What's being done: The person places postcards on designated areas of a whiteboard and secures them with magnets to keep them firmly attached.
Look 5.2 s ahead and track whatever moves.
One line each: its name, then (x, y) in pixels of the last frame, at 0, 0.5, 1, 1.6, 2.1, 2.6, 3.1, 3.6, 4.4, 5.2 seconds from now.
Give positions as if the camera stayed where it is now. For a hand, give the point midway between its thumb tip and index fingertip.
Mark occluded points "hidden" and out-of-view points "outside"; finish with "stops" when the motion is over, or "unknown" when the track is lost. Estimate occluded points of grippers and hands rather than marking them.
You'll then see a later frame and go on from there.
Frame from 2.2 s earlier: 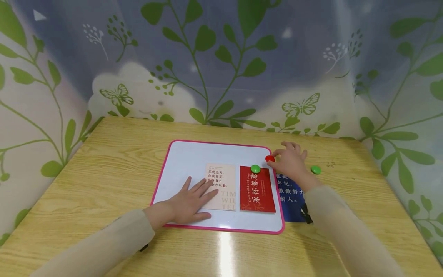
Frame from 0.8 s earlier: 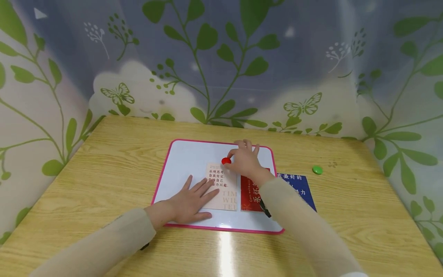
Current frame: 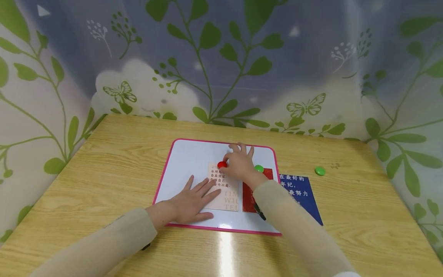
blue postcard with white text: (301, 197) (301, 197) (301, 197) (301, 197) (301, 197) (301, 197) (301, 197) (310, 202) (308, 199) (314, 197)
right hand: (222, 165) (223, 166) (219, 156) (231, 155) (249, 158) (272, 167) (286, 178) (292, 186) (301, 180) (317, 176)

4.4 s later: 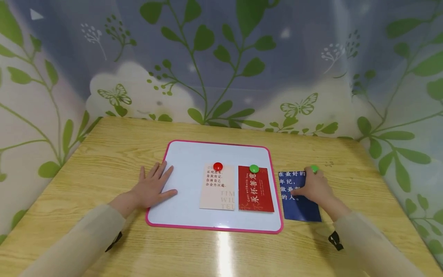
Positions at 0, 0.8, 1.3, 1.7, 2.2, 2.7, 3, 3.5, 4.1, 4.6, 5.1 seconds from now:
blue postcard with white text: (299, 195) (306, 194) (295, 188) (274, 180) (235, 176) (207, 175) (195, 179) (187, 180) (183, 181) stops
right hand: (296, 179) (311, 175) (302, 168) (282, 161) (248, 155) (221, 155) (209, 157) (203, 159) (203, 156) (216, 152) (231, 151)

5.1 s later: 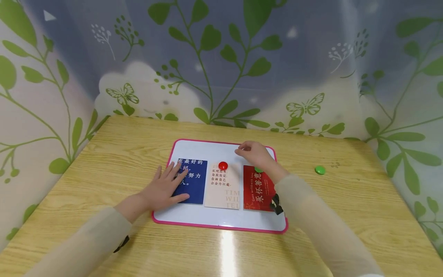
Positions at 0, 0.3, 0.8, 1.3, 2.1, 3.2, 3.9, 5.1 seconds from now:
green round magnet: (320, 170) (320, 170) (320, 170) (320, 170) hidden (320, 170) (318, 170) (276, 157)
left hand: (190, 180) (196, 183) (196, 186) stops
right hand: (236, 150) (246, 148) (256, 151) (264, 154) (292, 161) (314, 169) (314, 169) (274, 158)

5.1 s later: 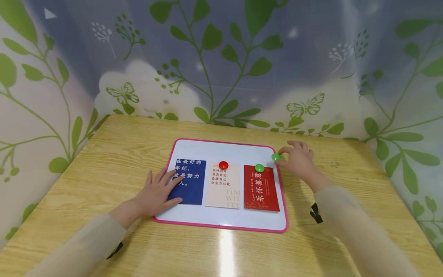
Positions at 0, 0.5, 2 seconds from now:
green round magnet: (276, 157) (247, 154) hidden
right hand: (274, 158) (247, 156) unknown

